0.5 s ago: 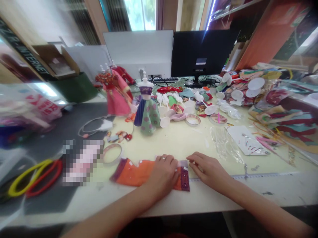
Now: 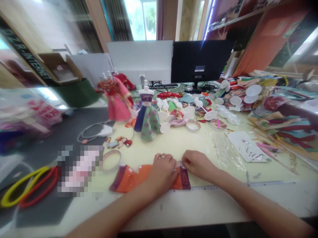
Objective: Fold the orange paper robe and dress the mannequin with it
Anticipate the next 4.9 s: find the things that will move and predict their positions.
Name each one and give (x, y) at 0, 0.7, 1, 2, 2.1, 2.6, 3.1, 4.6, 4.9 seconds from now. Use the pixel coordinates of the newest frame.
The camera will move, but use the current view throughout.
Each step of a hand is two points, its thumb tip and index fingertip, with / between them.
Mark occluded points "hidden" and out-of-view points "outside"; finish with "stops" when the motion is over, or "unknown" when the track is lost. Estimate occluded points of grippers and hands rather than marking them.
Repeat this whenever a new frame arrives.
orange paper robe with purple cuffs: (147, 177) (152, 172) (151, 170) stops
left hand: (178, 169)/(176, 168) (177, 165)/(179, 167) (176, 162)/(180, 163) (175, 164)/(177, 166) (175, 163)/(177, 166) (179, 164)/(179, 166) stops
right hand: (187, 162)/(187, 165) (186, 155)/(184, 156) (190, 145)/(188, 150) (184, 157)/(183, 158) (183, 160)/(182, 161) (181, 162)/(183, 165) (183, 162)/(183, 164) stops

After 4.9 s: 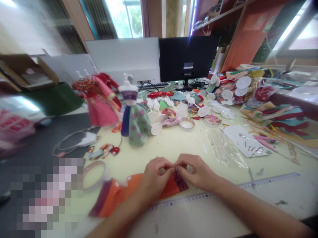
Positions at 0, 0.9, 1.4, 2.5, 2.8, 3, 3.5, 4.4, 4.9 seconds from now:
left hand: (173, 168)/(176, 172) (173, 167)/(174, 171) (174, 170)/(176, 172) (175, 170)/(176, 172) (172, 168)/(172, 166) (168, 169)/(169, 170) (163, 175)/(165, 180) (164, 176)/(167, 181) (166, 174)/(169, 178)
right hand: (180, 168)/(178, 172) (185, 158)/(184, 161) (193, 122)/(192, 125) (181, 172)/(184, 176) (184, 171)/(189, 177) (187, 171)/(190, 176) (187, 169)/(181, 164) (179, 171)/(170, 172) (180, 172)/(168, 168)

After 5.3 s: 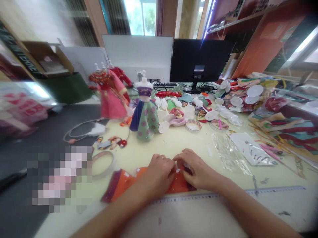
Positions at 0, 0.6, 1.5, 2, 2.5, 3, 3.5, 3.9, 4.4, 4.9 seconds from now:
right hand: (186, 170)/(175, 164) (187, 169)/(175, 160) (186, 168)/(175, 162) (187, 171)/(179, 172) (183, 170)/(182, 175) (184, 170)/(181, 174) (188, 169)/(184, 171) (193, 158)/(190, 160) (198, 123)/(195, 124) (189, 147)/(185, 145)

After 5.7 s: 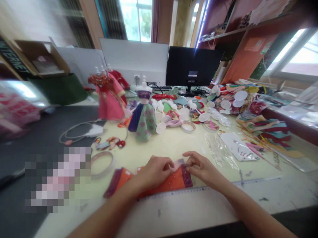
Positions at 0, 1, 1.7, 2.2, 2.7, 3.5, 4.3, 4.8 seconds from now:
left hand: (170, 170)/(174, 171) (175, 169)/(176, 170) (182, 182)/(182, 182) (183, 181)/(183, 183) (182, 180)/(182, 182) (181, 179)/(181, 180) (175, 167)/(179, 170) (176, 165)/(179, 164)
right hand: (187, 167)/(184, 158) (188, 169)/(182, 158) (187, 169)/(183, 159) (193, 165)/(189, 157) (194, 177)/(185, 174) (190, 182)/(182, 178) (189, 181)/(181, 175) (186, 187)/(179, 176)

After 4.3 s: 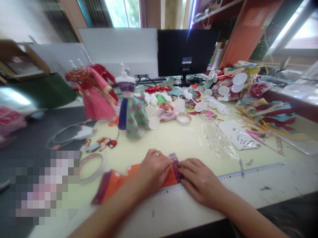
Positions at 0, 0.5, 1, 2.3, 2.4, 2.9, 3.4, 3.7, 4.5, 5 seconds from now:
left hand: (169, 164)/(173, 166) (169, 161)/(172, 160) (168, 155)/(169, 158) (170, 158)/(174, 162) (170, 158)/(174, 162) (170, 158)/(175, 161) (170, 158)/(176, 161) (170, 158)/(176, 161) (167, 159)/(175, 162) (166, 159)/(174, 162)
right hand: (184, 178)/(176, 172) (181, 184)/(173, 173) (181, 185)/(172, 172) (180, 184)/(172, 173) (180, 184)/(172, 173) (181, 185)/(172, 173) (180, 184)/(172, 173) (180, 185)/(173, 173) (182, 164)/(174, 162) (183, 163)/(176, 163)

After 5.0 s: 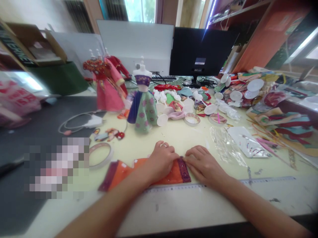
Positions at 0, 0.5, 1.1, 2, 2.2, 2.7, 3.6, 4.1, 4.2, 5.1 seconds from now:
left hand: (173, 157)/(180, 161) (169, 159)/(169, 163) (168, 161)/(167, 164) (168, 163)/(166, 166) (168, 163)/(166, 167) (166, 164)/(168, 168) (163, 167)/(165, 171) (166, 168)/(166, 171) (169, 170)/(170, 167) (173, 162)/(172, 160)
right hand: (190, 163)/(183, 162) (190, 163)/(183, 162) (190, 163)/(184, 162) (175, 160)/(173, 164) (177, 161)/(173, 164) (179, 161)/(174, 166) (178, 165)/(172, 169) (183, 152)/(178, 154) (182, 153)/(179, 155) (182, 158)/(183, 161)

